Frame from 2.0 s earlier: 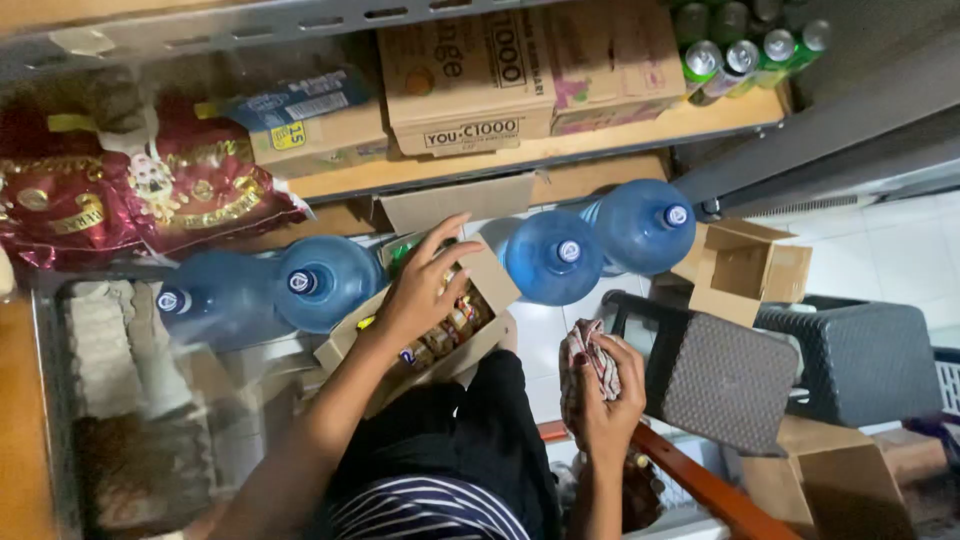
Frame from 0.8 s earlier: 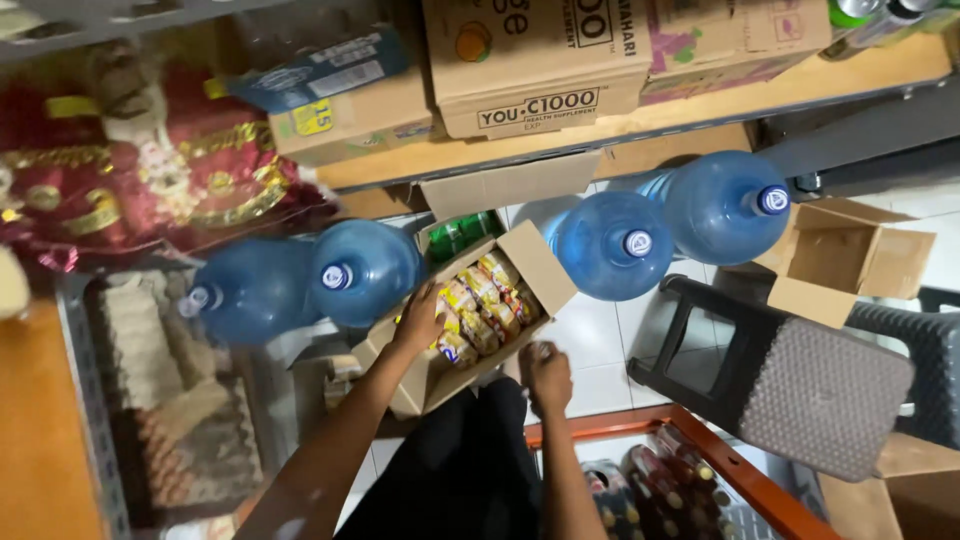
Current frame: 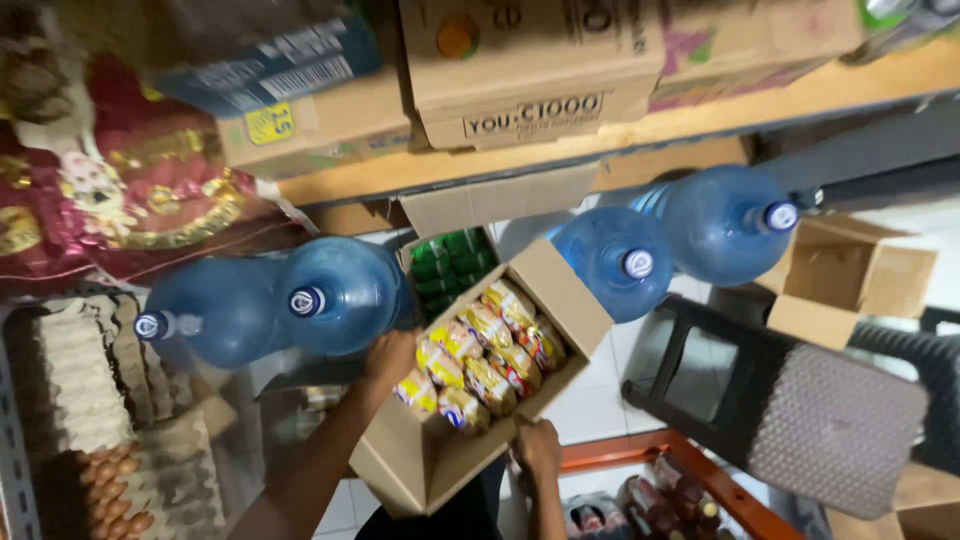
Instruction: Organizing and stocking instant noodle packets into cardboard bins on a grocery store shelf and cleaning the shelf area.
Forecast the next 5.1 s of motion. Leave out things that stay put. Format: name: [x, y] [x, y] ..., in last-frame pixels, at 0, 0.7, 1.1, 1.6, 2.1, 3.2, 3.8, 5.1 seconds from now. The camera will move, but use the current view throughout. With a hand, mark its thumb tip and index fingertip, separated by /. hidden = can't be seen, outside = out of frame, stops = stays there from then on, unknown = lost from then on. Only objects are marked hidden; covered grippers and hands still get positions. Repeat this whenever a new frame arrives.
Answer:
open cardboard noodle box: [473, 375] [438, 366] [371, 358] [324, 323] [256, 259] [265, 251] [199, 258] [199, 258]
brown and white striped cloth: [518, 457] hidden hidden hidden hidden [506, 212] [386, 182] [281, 259]
red and orange Suksess noodle packet: [485, 326] [485, 326] [485, 326] [485, 326] [485, 326] [485, 326] [373, 71] outside
left hand: [411, 347]/[414, 343] [312, 422]/[305, 398] [259, 413]/[246, 384] [191, 335]/[185, 319] [125, 304]/[124, 278] [157, 278]/[126, 202] [393, 44]/[400, 2] outside
right hand: [518, 415]/[530, 432] [586, 372]/[608, 362] [502, 289]/[535, 288] [454, 230]/[504, 224] [407, 185]/[440, 188] [464, 195]/[515, 194] [394, 166]/[413, 172] [259, 273]/[272, 171]

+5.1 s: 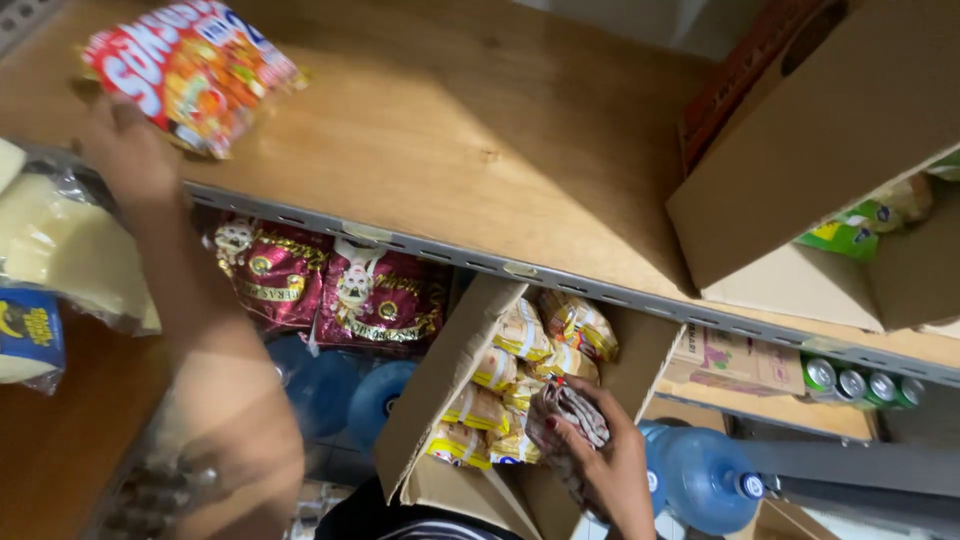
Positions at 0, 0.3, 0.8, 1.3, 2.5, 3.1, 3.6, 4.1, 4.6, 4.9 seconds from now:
brown and white striped cloth: [567, 423] [559, 392] [583, 400] [611, 406] [580, 404] [622, 404] [648, 440] [679, 454] [629, 430] [603, 416]
red and orange Suksess noodle packet: [192, 72] [188, 72] [122, 57] stops
red and brown Suksess noodle packet: [521, 330] [521, 330] [514, 329] [539, 381] [251, 93] [251, 106] stops
red and brown Suksess Isi 2 noodle packet: [579, 324] [579, 324] [579, 324] [579, 324] [579, 324] [571, 330] [582, 416] [522, 328] [332, 105] [330, 97]
left hand: [127, 110]/[145, 103] [153, 100]/[122, 109] [516, 348]/[533, 335] [533, 435]/[554, 329] [247, 74]/[200, 57] [549, 399]/[567, 385] [541, 437]/[587, 398] [461, 389]/[450, 308] [294, 88]/[265, 48] [282, 55]/[256, 60]
right hand: [556, 426]/[572, 386] [540, 407]/[537, 375] [530, 360]/[537, 339] [585, 408]/[600, 378] [569, 409]/[574, 384] [596, 350]/[604, 324] [636, 457]/[639, 407] [653, 443]/[719, 394] [616, 426]/[654, 379] [593, 417]/[609, 385]

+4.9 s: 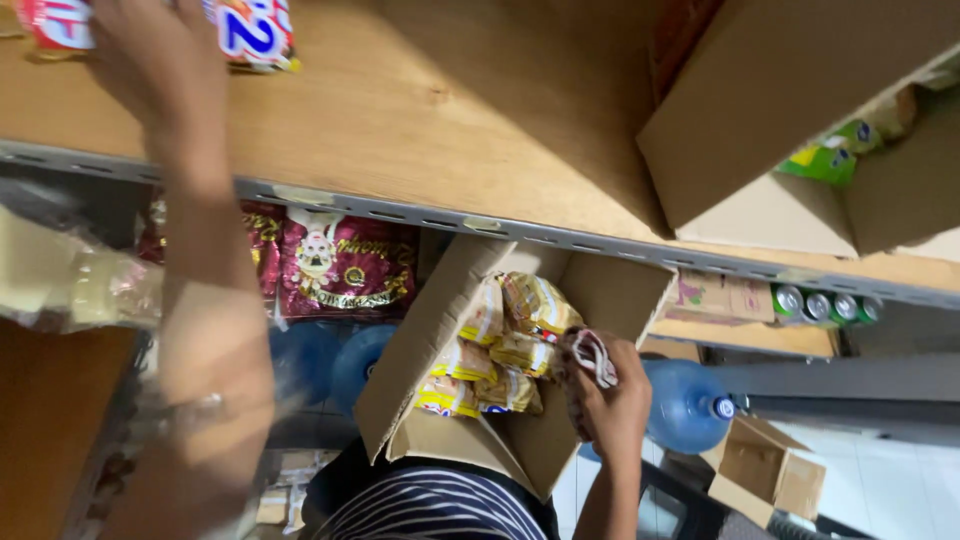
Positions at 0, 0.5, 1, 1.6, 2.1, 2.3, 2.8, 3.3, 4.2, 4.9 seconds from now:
brown and white striped cloth: [588, 368] [583, 388] [617, 366] [670, 396] [644, 379] [637, 371] [540, 323] [563, 343] [547, 357] [568, 387]
red and brown Suksess Isi 2 noodle packet: [247, 33] [180, 24] stops
red and orange Suksess Isi 2 noodle packet: [537, 306] [542, 305] [545, 347] [442, 223] [62, 1] outside [128, 60] [128, 60] [128, 60] hidden
yellow and red Suksess curry noodle packet: [483, 315] [483, 315] [483, 315] [483, 315] [483, 315] [483, 315] [483, 315] [483, 315] [462, 340] [55, 131]
left hand: outside [243, 40]/outside [518, 392]/[548, 317] [390, 281]/[344, 155] [58, 38]/outside outside [491, 335]/[513, 306] [449, 330]/[482, 299] [448, 378]/[463, 296] [156, 202]/outside
right hand: [578, 369]/[593, 336] [542, 334]/[542, 316] [592, 371]/[607, 338] [654, 390]/[670, 358] [631, 378]/[646, 343] [619, 368]/[638, 338] [521, 327]/[539, 315] [498, 318]/[508, 283] [537, 367]/[528, 330] [551, 378]/[554, 339]

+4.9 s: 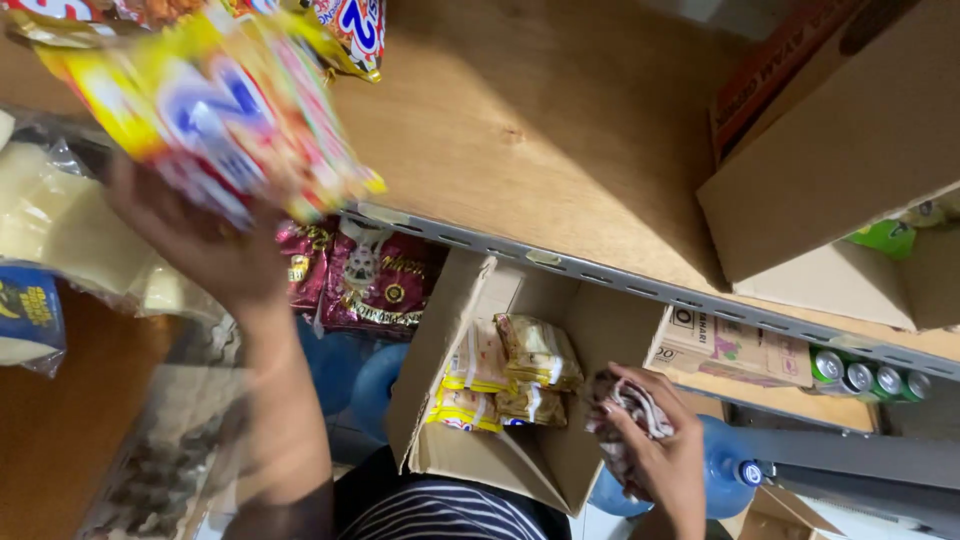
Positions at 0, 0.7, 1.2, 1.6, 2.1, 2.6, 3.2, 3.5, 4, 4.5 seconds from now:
brown and white striped cloth: [626, 420] [613, 414] [599, 414] [615, 434] [574, 369] [686, 437] [627, 406] [628, 407] [612, 398] [570, 377]
yellow and red Suksess curry noodle packet: [218, 112] [245, 32] [260, 51] stops
red and gold Suksess noodle packet: [538, 351] [538, 351] [538, 351] [538, 351] [536, 355] [547, 378] outside [70, 13] [87, 34] [167, 57]
left hand: [277, 187]/[135, 162] [261, 41]/outside [236, 75]/[130, 24] [487, 321]/[489, 296] [532, 362]/[545, 315] [505, 394]/[536, 338] [62, 50]/outside [123, 29]/[16, 14] [78, 47]/[13, 23] [329, 244]/[229, 187]
right hand: [608, 409]/[615, 370] [600, 401]/[607, 369] [585, 400]/[589, 368] [564, 378]/[574, 377] [563, 372]/[571, 349] [658, 437]/[687, 390] [609, 411]/[628, 365] [611, 410]/[628, 366] [602, 403]/[615, 362] [563, 394]/[565, 358]

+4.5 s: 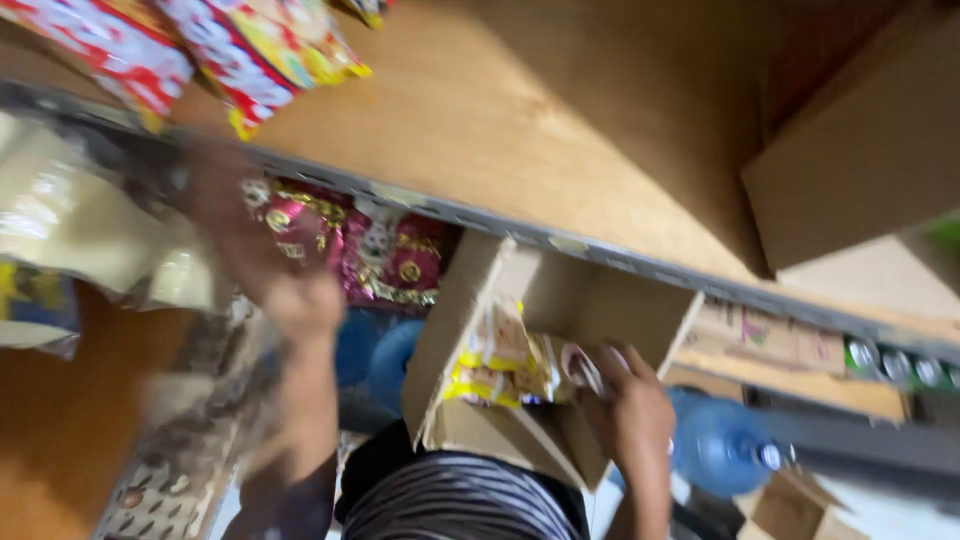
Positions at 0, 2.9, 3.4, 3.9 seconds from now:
brown and white striped cloth: [590, 369] [640, 391] [638, 393] [644, 371]
right hand: [582, 387]/[584, 349] [620, 386]/[636, 359] [615, 386]/[632, 358] [631, 377]/[640, 331]

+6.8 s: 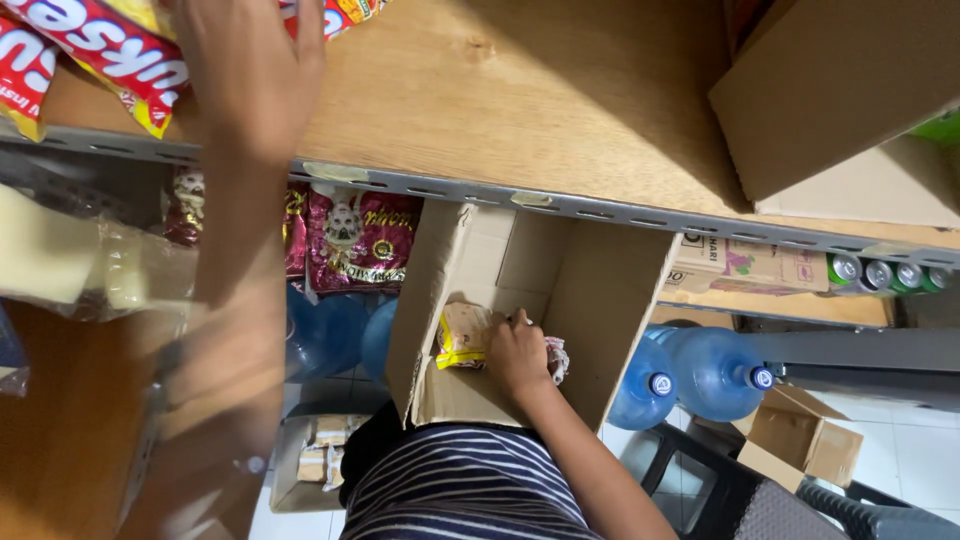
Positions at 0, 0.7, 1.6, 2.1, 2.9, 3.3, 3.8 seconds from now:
open cardboard noodle box: [525, 320] [525, 320] [525, 320] [523, 342] [548, 377] [566, 419] [613, 481]
brown and white striped cloth: [552, 359] [653, 391] [598, 374] [679, 358] [649, 417] [664, 498] outside
red and gold Suksess noodle packet: [330, 15] outside stops
yellow Suksess noodle packet: [466, 336] [502, 397] [249, 102] outside stops
left hand: [311, 15]/[279, 3] [466, 420]/[509, 332] unknown
right hand: [491, 341]/[498, 337] [620, 400]/[612, 375] [580, 367]/[576, 344] [643, 348]/[673, 337] [633, 414]/[651, 391] [652, 491]/[663, 466] outside/[724, 520]

